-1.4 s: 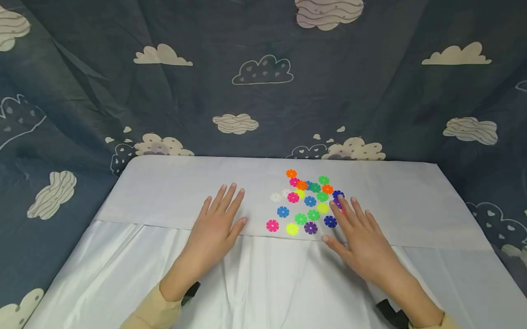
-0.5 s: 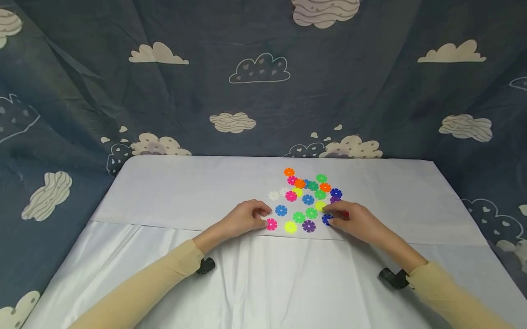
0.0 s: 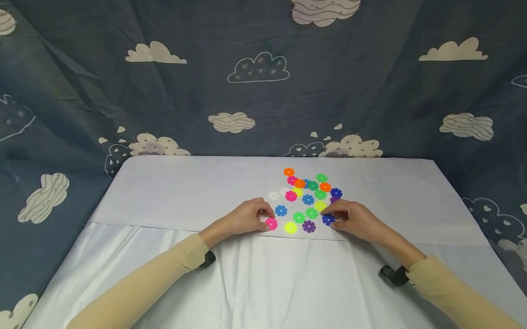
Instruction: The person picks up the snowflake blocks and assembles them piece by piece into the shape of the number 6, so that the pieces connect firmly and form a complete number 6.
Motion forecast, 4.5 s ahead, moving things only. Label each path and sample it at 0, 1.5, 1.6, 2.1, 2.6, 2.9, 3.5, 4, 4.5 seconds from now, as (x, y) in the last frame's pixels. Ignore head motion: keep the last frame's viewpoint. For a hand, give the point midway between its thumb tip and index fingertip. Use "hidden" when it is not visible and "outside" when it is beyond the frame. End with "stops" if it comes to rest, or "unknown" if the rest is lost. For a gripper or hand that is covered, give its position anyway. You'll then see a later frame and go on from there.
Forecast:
pink snowflake block: (271, 224) (256, 229) (258, 230) (268, 238) (272, 242) (272, 243) (274, 246) (267, 239) (263, 230)
dark blue snowflake block: (328, 219) (308, 229) (306, 230) (293, 235) (285, 240) (284, 241) (283, 245) (279, 237) (274, 228)
left hand: (280, 223) (262, 229) (265, 231) (275, 239) (281, 242) (281, 244) (284, 247) (276, 237) (273, 228)
right hand: (332, 219) (316, 227) (314, 228) (300, 234) (295, 241) (294, 242) (293, 248) (295, 240) (316, 223)

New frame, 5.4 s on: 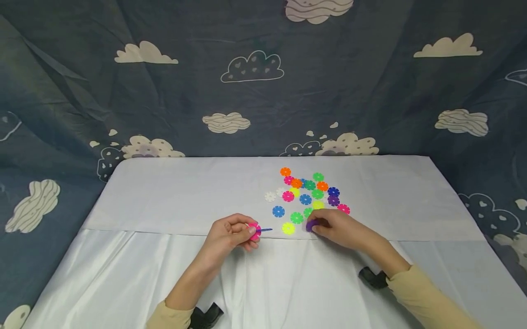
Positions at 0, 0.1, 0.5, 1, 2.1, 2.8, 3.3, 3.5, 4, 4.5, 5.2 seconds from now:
pink snowflake block: (254, 231) (254, 232) (261, 237) (259, 234) (267, 245) (263, 264) (259, 257) stops
dark blue snowflake block: (265, 230) (266, 231) (273, 237) (271, 231) (277, 242) (271, 254) (264, 245) stops
purple snowflake block: (312, 225) (314, 225) (316, 219) (303, 229) (289, 238) (280, 242) (266, 233) stops
left hand: (262, 227) (264, 226) (271, 230) (269, 228) (277, 238) (286, 245) (275, 237) (271, 235) stops
right hand: (316, 228) (317, 227) (321, 219) (308, 225) (293, 235) (288, 238) (306, 223) (309, 221) (298, 226) (296, 230) (296, 231)

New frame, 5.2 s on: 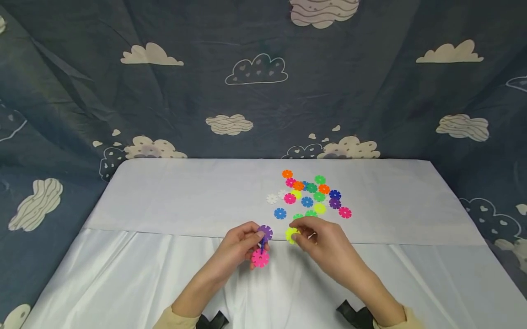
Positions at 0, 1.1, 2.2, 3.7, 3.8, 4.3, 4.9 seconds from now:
pink snowflake block: (260, 258) (257, 262) (255, 270) (254, 263) stops
dark blue snowflake block: (263, 247) (263, 252) (262, 261) (258, 252) (259, 252) (259, 251) (262, 255)
purple snowflake block: (265, 233) (270, 240) (270, 249) (262, 240) (263, 239) (263, 239) (267, 242)
yellow snowflake block: (292, 235) (284, 237) (282, 246) (270, 235) (271, 235) (272, 234) (276, 239)
green snowflake block: (311, 214) (311, 214) (311, 214) (316, 217) (317, 219) (307, 230) (295, 233)
left hand: (273, 235) (277, 240) (278, 249) (272, 239) (272, 238) (273, 239) (276, 242)
right hand: (298, 234) (292, 235) (285, 246) (322, 220) (323, 221) (312, 230) (301, 229)

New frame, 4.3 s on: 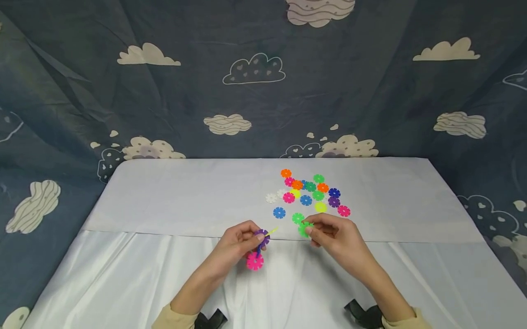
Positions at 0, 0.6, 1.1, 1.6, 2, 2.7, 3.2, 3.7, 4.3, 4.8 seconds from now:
pink snowflake block: (255, 261) (257, 265) (256, 268) (254, 267) (266, 277) (270, 285) (267, 277) (270, 276) stops
dark blue snowflake block: (259, 250) (262, 255) (262, 258) (259, 258) (268, 266) (267, 275) (262, 266) stops
purple snowflake block: (263, 239) (266, 242) (267, 247) (265, 245) (271, 253) (264, 262) (257, 254) stops
yellow snowflake block: (271, 233) (275, 238) (277, 240) (275, 242) (279, 244) (269, 252) (261, 243) stops
green snowflake block: (306, 228) (294, 232) (290, 235) (286, 237) (286, 234) (275, 240) (266, 231) stops
left hand: (272, 238) (276, 242) (277, 247) (275, 245) (282, 252) (284, 245) (274, 232) stops
right hand: (311, 229) (300, 228) (299, 231) (294, 234) (293, 231) (288, 238) (305, 219) (305, 215) (305, 219) (311, 221)

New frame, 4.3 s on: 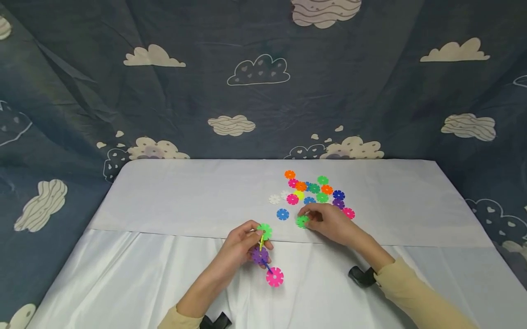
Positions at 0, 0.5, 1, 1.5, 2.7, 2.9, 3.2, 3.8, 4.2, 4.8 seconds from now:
pink snowflake block: (275, 277) (276, 278) (277, 281) (279, 284) (278, 293) (278, 294) (279, 296) (268, 298) (265, 296) (267, 293)
dark blue snowflake block: (268, 267) (268, 268) (270, 271) (272, 273) (272, 281) (272, 282) (274, 284) (265, 284) stops
purple snowflake block: (260, 256) (261, 257) (263, 259) (266, 261) (266, 267) (266, 267) (268, 270) (263, 269) stops
yellow snowflake block: (261, 243) (262, 244) (265, 246) (269, 248) (271, 255) (271, 256) (273, 257) (269, 258) stops
green snowflake block: (264, 231) (266, 233) (269, 234) (272, 237) (277, 242) (277, 243) (279, 244) (277, 246) stops
green snowflake block: (302, 221) (307, 226) (303, 230) (294, 233) (289, 239) (289, 240) (291, 243) (288, 245) (285, 244) (282, 241)
left hand: (273, 233) (274, 234) (277, 236) (280, 238) (282, 243) (282, 244) stops
right hand: (309, 221) (314, 223) (312, 226) (302, 231) (299, 237) (299, 240) (300, 243) (297, 247) (295, 248) (293, 244)

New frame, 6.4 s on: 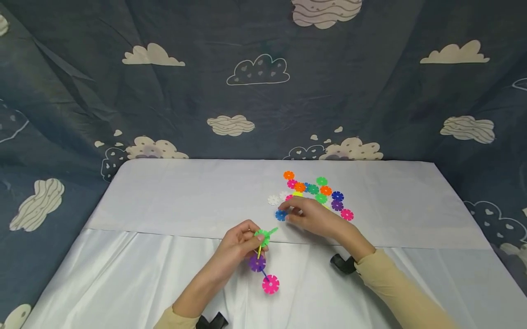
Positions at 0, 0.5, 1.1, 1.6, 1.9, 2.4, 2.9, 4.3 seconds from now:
pink snowflake block: (271, 284) (271, 281) (273, 281) (272, 285) (273, 286) (274, 290) (278, 291) (300, 277)
dark blue snowflake block: (264, 273) (264, 271) (265, 271) (265, 274) (267, 276) (269, 280) (271, 280) (291, 276)
purple snowflake block: (258, 262) (257, 260) (258, 260) (259, 263) (261, 265) (263, 268) (264, 268) (280, 274)
yellow snowflake block: (259, 250) (258, 248) (259, 248) (261, 252) (263, 253) (266, 257) (267, 258) (275, 266)
green snowflake block: (262, 239) (261, 236) (261, 236) (263, 239) (266, 240) (269, 244) (269, 245) (267, 255)
green snowflake block: (272, 231) (271, 228) (271, 228) (273, 232) (276, 234) (279, 238) (279, 240) (268, 243)
light blue snowflake block: (282, 215) (284, 218) (292, 223) (295, 230) (295, 228) (291, 231) (287, 232) (269, 231)
right hand: (290, 215) (288, 218) (297, 222) (299, 225) (300, 224) (295, 227) (294, 229) (304, 223)

